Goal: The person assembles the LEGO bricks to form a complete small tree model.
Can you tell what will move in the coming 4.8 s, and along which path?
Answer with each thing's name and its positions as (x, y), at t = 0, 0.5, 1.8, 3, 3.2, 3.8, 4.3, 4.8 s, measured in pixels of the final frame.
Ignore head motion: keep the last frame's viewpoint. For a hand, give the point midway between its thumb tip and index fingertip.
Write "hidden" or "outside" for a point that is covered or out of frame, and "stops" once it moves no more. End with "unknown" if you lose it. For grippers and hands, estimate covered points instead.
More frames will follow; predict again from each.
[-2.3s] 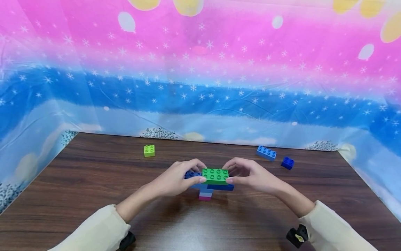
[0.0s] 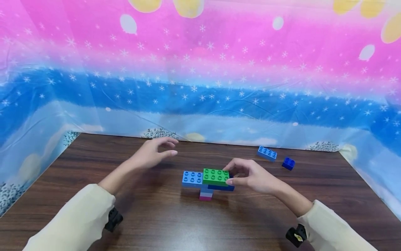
small lime green brick: (150, 150) (150, 150) (181, 159) (197, 172) stops
left hand: (175, 146) (153, 147) (178, 158) (196, 171) stops

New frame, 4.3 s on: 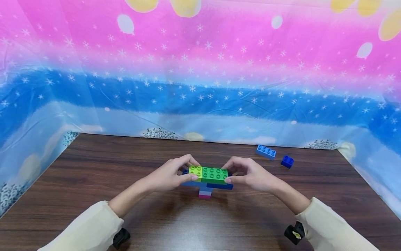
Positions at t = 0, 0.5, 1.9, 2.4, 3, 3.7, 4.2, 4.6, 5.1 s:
long light blue brick: (266, 152) (266, 152) (266, 152) (266, 152) (266, 152) (265, 155) (263, 163) (251, 164) (226, 169)
right hand: (219, 173) (219, 173) (254, 150) (265, 148) (268, 150) (263, 152) (260, 159) (248, 159) (225, 160)

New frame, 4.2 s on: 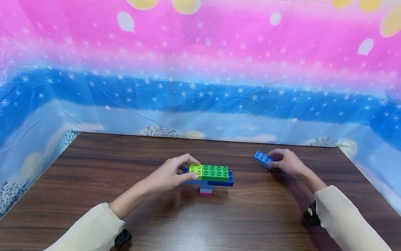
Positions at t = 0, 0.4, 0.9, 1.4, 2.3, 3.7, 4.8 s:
long light blue brick: (263, 159) (251, 158) (224, 158) (211, 166) stops
right hand: (260, 157) (249, 157) (225, 157) (212, 163) stops

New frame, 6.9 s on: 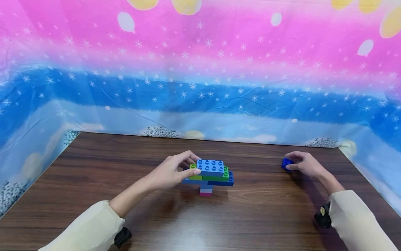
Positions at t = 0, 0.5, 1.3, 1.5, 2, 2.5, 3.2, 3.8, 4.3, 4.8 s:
small dark blue brick: (287, 165) (283, 165) (240, 155) (227, 157) (213, 162) stops
right hand: (277, 159) (273, 160) (233, 154) (220, 156) (207, 159) stops

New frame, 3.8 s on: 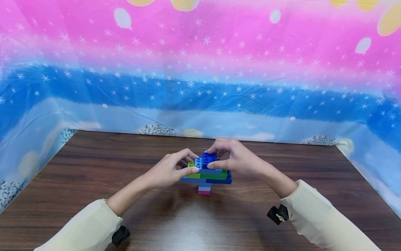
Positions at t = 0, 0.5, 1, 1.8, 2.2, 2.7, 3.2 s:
right hand: (203, 159) (203, 158) (203, 159) (204, 160) (204, 159) (212, 164) (219, 170)

